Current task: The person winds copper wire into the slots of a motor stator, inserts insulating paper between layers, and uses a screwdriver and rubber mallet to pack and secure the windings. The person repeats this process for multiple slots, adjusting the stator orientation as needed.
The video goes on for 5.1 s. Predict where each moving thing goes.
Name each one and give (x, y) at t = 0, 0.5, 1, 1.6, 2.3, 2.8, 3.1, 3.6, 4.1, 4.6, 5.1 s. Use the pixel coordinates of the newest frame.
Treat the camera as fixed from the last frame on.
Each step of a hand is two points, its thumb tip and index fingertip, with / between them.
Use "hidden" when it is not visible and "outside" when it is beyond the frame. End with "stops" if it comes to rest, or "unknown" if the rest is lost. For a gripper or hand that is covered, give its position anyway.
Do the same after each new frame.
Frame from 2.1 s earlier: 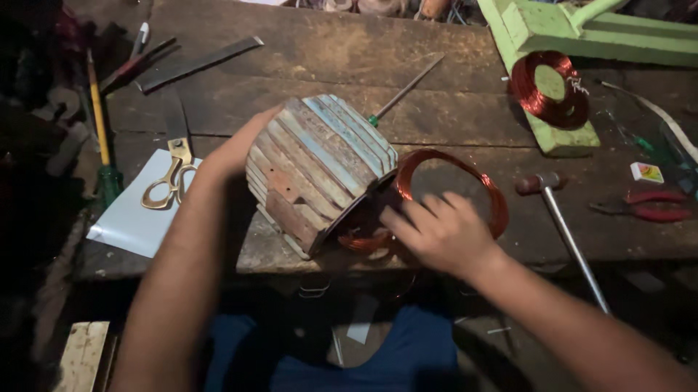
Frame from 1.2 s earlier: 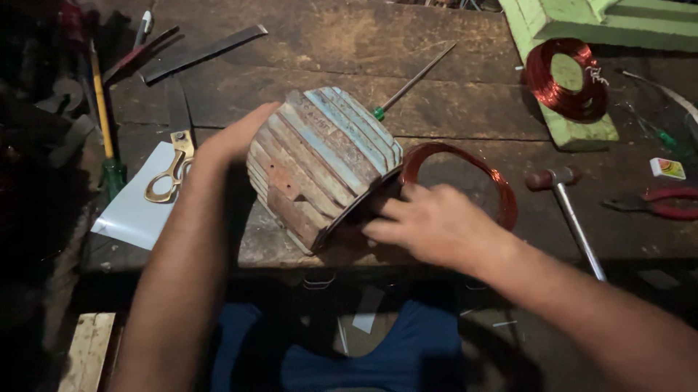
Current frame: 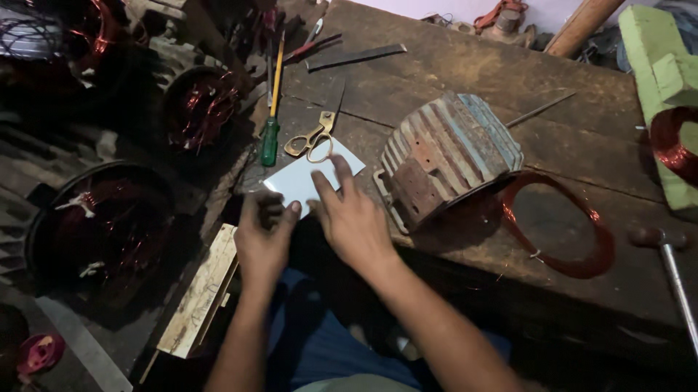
finned metal motor stator: (449, 161) (449, 161) (449, 161) (449, 161) (449, 161) (449, 161) (449, 161) (449, 161) (449, 161) (424, 165) (421, 166)
brass-handled scissors: (324, 124) (340, 177) (362, 281) (349, 255) (346, 250) (326, 132) stops
white insulating paper sheet: (313, 177) (329, 181) (336, 170) (345, 173) (359, 192) (332, 105) stops
narrow insulating paper strip: hidden hidden hidden hidden (323, 200) (331, 237) (429, 288) (465, 283) (475, 236) hidden hidden
left hand: (293, 205)/(277, 199) (296, 208)/(282, 187) (307, 193)/(301, 177) (317, 202)/(308, 183) (313, 181)/(315, 175) (321, 233)/(315, 212) (410, 292)/(415, 276) (437, 282)/(461, 264) (432, 234)/(438, 214) (429, 132)/(449, 110) (415, 143)/(434, 132)
right hand: (310, 203)/(317, 172) (349, 218)/(354, 200) (358, 317)/(362, 330) (350, 295)/(358, 295) (350, 288)/(355, 295) (356, 242)/(359, 213) (442, 295)/(440, 277) (471, 290)/(479, 279) (473, 255)/(477, 245) (476, 214)/(488, 198) (472, 212)/(481, 193)

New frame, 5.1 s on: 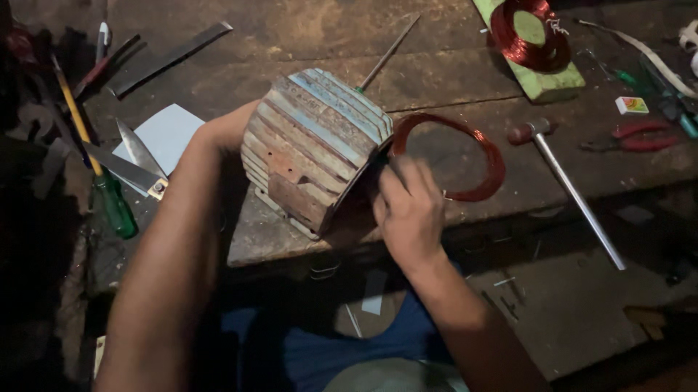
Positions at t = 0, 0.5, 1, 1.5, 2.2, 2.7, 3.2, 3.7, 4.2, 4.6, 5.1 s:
finned metal motor stator: (316, 152) (316, 157) (309, 159) (311, 160) (314, 158) (314, 157) (318, 153) (314, 154) (285, 160) (313, 150) (331, 152)
left hand: (297, 134)/(312, 113) (290, 135)/(296, 119) (279, 129)/(283, 108) (286, 139)/(294, 124) (295, 135)/(309, 114) (290, 124)/(294, 104) (296, 123)/(301, 98) (297, 128)/(306, 100) (246, 136)/(257, 128) (307, 230)/(255, 208) (327, 245)/(335, 208)
right hand: (383, 188)/(382, 167) (388, 191)/(387, 163) (392, 188)/(392, 161) (393, 190)/(387, 160) (395, 189)/(390, 163) (391, 190)/(391, 165) (395, 196)/(404, 169) (388, 183)/(376, 170) (272, 255)/(335, 182) (374, 90)/(361, 66) (356, 229)/(350, 201)

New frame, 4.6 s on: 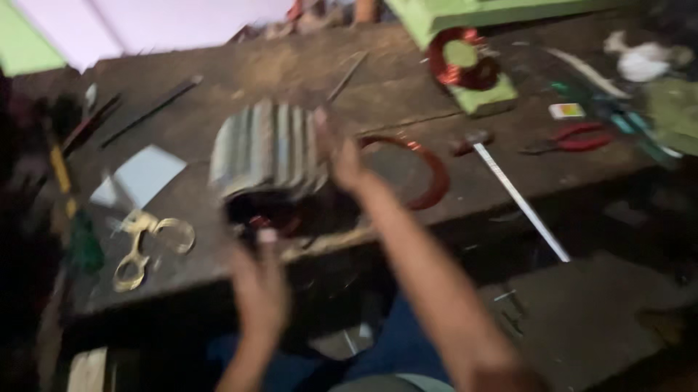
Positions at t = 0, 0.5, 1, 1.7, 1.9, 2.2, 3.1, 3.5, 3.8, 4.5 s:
finned metal motor stator: (273, 169) (282, 167) (280, 166) (279, 169) (277, 171) (259, 180) (237, 148) (254, 173) (270, 172) (276, 173)
red-tipped mallet with metal handle: (509, 191) (509, 191) (509, 191) (509, 191) (509, 191) (509, 191) (487, 186) (490, 195) stops
left hand: (271, 240)/(224, 224) (287, 251)/(291, 216) (291, 229)/(286, 218) (277, 241)/(271, 219) (260, 223)/(255, 199) (268, 243)/(240, 215) (278, 128)/(221, 77) (276, 202)/(275, 143) (286, 245)/(275, 224) (286, 236)/(279, 227)
right hand: (317, 112)/(309, 94) (310, 233)/(298, 207) (305, 219)/(304, 205) (313, 239)/(309, 224) (313, 239)/(306, 224) (389, 223)/(390, 207) (486, 213)/(508, 201) (388, 239)/(387, 213) (321, 241)/(309, 219) (325, 234)/(315, 228)

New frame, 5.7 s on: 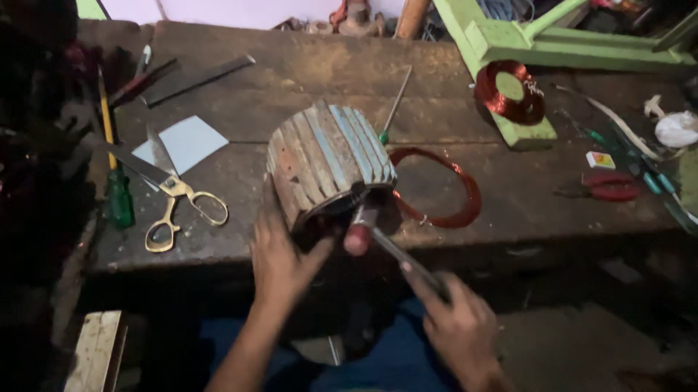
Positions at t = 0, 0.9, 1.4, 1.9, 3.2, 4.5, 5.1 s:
finned metal motor stator: (332, 174) (335, 175) (334, 173) (287, 154) (342, 174) (303, 151) (301, 154)
red-tipped mallet with metal handle: (398, 256) (417, 285) (471, 279) (489, 324) (398, 281) (512, 292) (548, 210)
left hand: (332, 240)/(261, 178) (321, 269)/(279, 225) (301, 170)/(274, 108) (311, 159)/(240, 158) (317, 228)/(277, 181) (241, 107)/(264, 67) (327, 119)/(322, 96)
right hand: (433, 306)/(407, 271) (403, 302)/(405, 291) (467, 317)/(480, 301) (479, 324)/(484, 304) (405, 302)/(407, 280) (509, 320)/(520, 306) (550, 224)/(560, 216)

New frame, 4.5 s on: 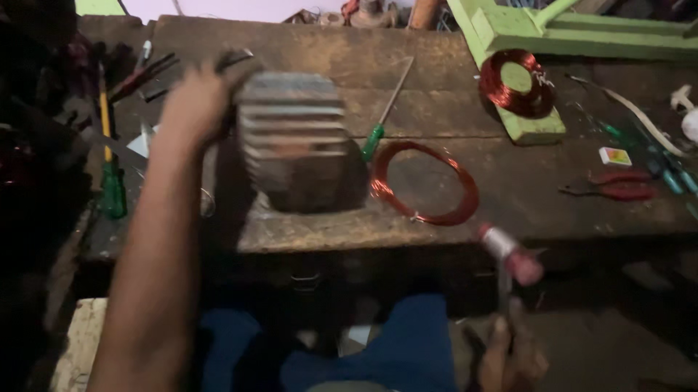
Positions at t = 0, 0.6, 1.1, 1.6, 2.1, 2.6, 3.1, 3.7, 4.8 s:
finned metal motor stator: (297, 144) (288, 146) (306, 154) (301, 166) stops
large copper wire loop: (424, 183) (424, 183) (439, 207) (495, 337) (435, 308) (438, 311) (418, 332) (403, 310) (436, 314)
red-tipped mallet with metal handle: (505, 292) (548, 208) (555, 213) stops
left hand: (232, 99)/(254, 58) (309, 110)/(307, 87) (281, 120)/(282, 97) (430, 376)/(439, 336) (408, 293)/(418, 248) (437, 301)/(443, 283) (401, 259)/(401, 241) (338, 256)/(349, 284) (422, 305)/(435, 284)
right hand: (502, 321)/(514, 307) (550, 223)/(561, 215) (456, 251)/(455, 232) (582, 335)/(577, 322) (482, 297)/(467, 287) (458, 311)/(452, 301) (463, 315)/(446, 311) (471, 322)/(461, 271) (463, 309)/(456, 293)

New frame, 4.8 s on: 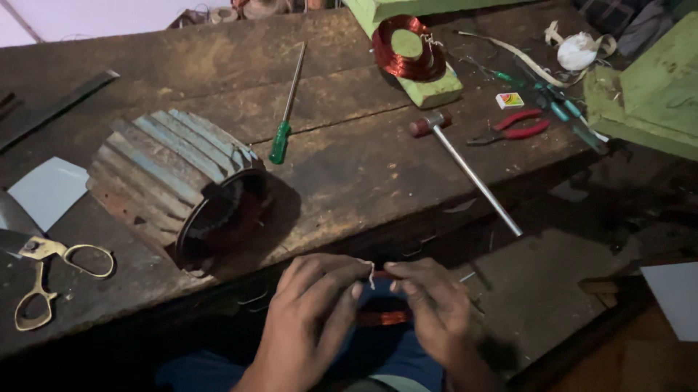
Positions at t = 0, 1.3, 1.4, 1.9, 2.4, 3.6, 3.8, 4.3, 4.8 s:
large copper wire loop: (373, 296) (445, 220) (455, 222) (463, 235) (456, 225) (463, 214) (476, 210) (513, 186) (490, 203)
left hand: (357, 292)/(364, 268) (371, 186)/(399, 193) (409, 201)/(393, 160) (491, 233)/(523, 189) (481, 239)/(518, 218) (488, 223)/(524, 194) (488, 236)/(543, 195) (417, 318)/(424, 300) (427, 137)/(449, 148)
right hand: (405, 279)/(395, 266) (533, 225)/(524, 205) (536, 231)/(527, 209) (521, 242)/(513, 220) (520, 241)/(518, 219) (534, 234)/(528, 211) (552, 234)/(546, 209) (608, 211)/(602, 188) (609, 214)/(571, 184)

